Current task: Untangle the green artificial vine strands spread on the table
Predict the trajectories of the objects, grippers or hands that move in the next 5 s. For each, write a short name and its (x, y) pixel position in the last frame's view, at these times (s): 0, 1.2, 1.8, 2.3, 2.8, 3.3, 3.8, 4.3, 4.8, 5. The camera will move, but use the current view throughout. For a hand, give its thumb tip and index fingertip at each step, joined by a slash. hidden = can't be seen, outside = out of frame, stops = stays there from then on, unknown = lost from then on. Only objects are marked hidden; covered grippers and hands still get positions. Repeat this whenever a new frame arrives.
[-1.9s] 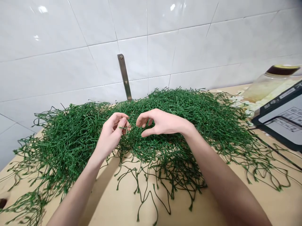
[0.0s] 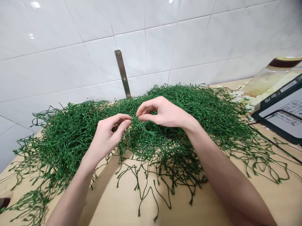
green artificial vine sprig: (133, 121) (133, 126) (132, 126) (131, 131) (130, 134) (124, 136) (128, 130) (135, 135) (150, 173) (148, 173)
left hand: (131, 121)/(132, 122) (134, 126)/(134, 129) (132, 122)/(131, 129) (132, 121)/(126, 134) (134, 124)/(128, 136) (130, 119)/(131, 128) (131, 119)/(129, 125) (137, 129)/(132, 144) (151, 163)/(146, 180) (151, 165)/(146, 181)
right hand: (141, 120)/(137, 121) (137, 122)/(141, 126) (141, 117)/(135, 121) (135, 125)/(134, 127) (135, 123)/(137, 132) (144, 118)/(135, 124) (135, 128)/(129, 127) (140, 132)/(143, 136) (153, 167)/(155, 173) (153, 170)/(155, 175)

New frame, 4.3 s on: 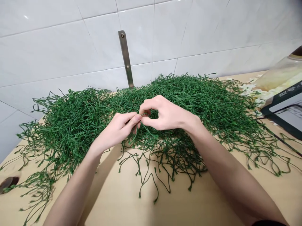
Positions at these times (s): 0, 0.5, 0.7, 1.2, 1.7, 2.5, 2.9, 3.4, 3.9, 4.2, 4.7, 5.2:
green artificial vine sprig: (139, 123) (152, 161) (150, 161) (145, 157) (147, 159) (141, 161) (147, 162) (150, 160) (148, 147) (147, 152) (149, 157) (150, 158)
left hand: (142, 117)/(135, 132) (154, 151)/(148, 166) (154, 153)/(148, 168) (144, 142)/(145, 157) (146, 148)/(146, 161) (142, 144)/(144, 165) (147, 148)/(144, 164) (153, 152)/(147, 166) (146, 141)/(150, 146) (149, 145)/(145, 147) (148, 150)/(147, 158) (147, 151)/(147, 159)
right hand: (144, 120)/(147, 124) (156, 155)/(157, 161) (156, 158)/(157, 163) (158, 150)/(150, 152) (151, 151)/(149, 151) (151, 152)/(148, 150) (152, 150)/(151, 147) (155, 155)/(152, 161) (160, 144)/(154, 146) (149, 151)/(148, 155) (152, 154)/(150, 158) (151, 155)/(158, 162)

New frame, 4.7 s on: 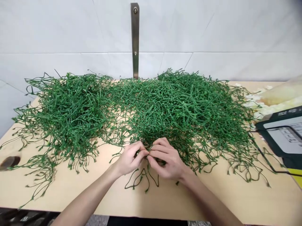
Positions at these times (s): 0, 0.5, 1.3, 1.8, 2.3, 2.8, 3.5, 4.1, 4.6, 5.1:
green artificial vine sprig: (146, 157) (147, 157) (147, 157) (148, 157) (146, 157) (143, 154) (145, 155) (136, 147) (138, 151) (142, 152)
left hand: (146, 149)/(144, 156) (145, 150)/(144, 157) (148, 154)/(143, 164) (147, 152)/(143, 161) (147, 152)/(138, 159) (144, 148)/(137, 157) (146, 151)/(144, 159) (137, 140)/(134, 151) (142, 145)/(138, 149) (144, 149)/(140, 153)
right hand: (150, 155)/(148, 159) (149, 155)/(154, 162) (150, 158)/(157, 164) (151, 154)/(152, 159) (147, 157)/(151, 160) (145, 154)/(148, 156) (148, 156)/(154, 160) (150, 143)/(146, 148) (140, 152)/(140, 152) (145, 152)/(143, 154)

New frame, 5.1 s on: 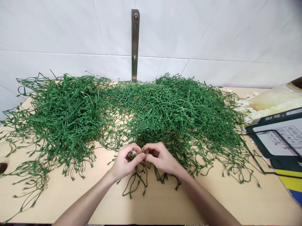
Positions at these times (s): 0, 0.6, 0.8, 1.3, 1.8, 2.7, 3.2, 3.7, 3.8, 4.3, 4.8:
green artificial vine sprig: (142, 156) (143, 156) (142, 154) (135, 152) (140, 149) (144, 152) (141, 148) stops
left hand: (144, 153)/(140, 158) (142, 151)/(138, 162) (142, 150)/(140, 160) (136, 143)/(137, 148) (135, 147)/(138, 149) (140, 149)/(142, 156) (138, 145)/(138, 152) (138, 148)/(139, 153) (138, 149)/(139, 152) (141, 151)/(142, 157) (140, 147)/(136, 158)
right hand: (144, 156)/(143, 158) (146, 154)/(144, 161) (145, 153)/(144, 161) (138, 157)/(137, 156) (142, 150)/(143, 151) (144, 154)/(148, 161) (144, 149)/(141, 153) (141, 150)/(139, 155) (142, 150)/(139, 152) (145, 151)/(142, 153) (144, 150)/(138, 150)

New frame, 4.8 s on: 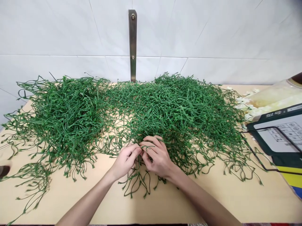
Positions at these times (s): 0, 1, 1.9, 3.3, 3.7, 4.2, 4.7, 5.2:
left hand: (140, 147)/(137, 158) (138, 146)/(136, 150) (138, 150)/(141, 152) (142, 151)/(140, 161) (137, 145)/(135, 157) (138, 145)/(138, 154) (139, 149)/(142, 152) (141, 151)/(141, 159)
right hand: (145, 150)/(138, 150) (141, 151)/(139, 152) (142, 153)/(144, 156) (145, 155)/(151, 161) (147, 151)/(143, 161) (139, 150)/(141, 153) (143, 149)/(140, 151) (144, 153)/(141, 156)

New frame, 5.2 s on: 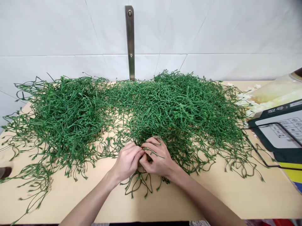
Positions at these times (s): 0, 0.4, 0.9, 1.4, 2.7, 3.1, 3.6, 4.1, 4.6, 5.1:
left hand: (141, 150)/(142, 158) (140, 148)/(140, 158) (138, 145)/(138, 150) (139, 147)/(135, 149) (140, 152)/(146, 155) (140, 152)/(146, 155) (135, 144)/(136, 148) (137, 145)/(135, 152) (139, 146)/(134, 155) (140, 148)/(138, 157)
right hand: (145, 152)/(141, 155) (146, 149)/(142, 155) (139, 152)/(137, 149) (143, 148)/(142, 152) (145, 155)/(148, 160) (145, 157)/(149, 160) (145, 150)/(141, 153) (139, 150)/(137, 148) (142, 153)/(137, 151) (145, 151)/(141, 156)

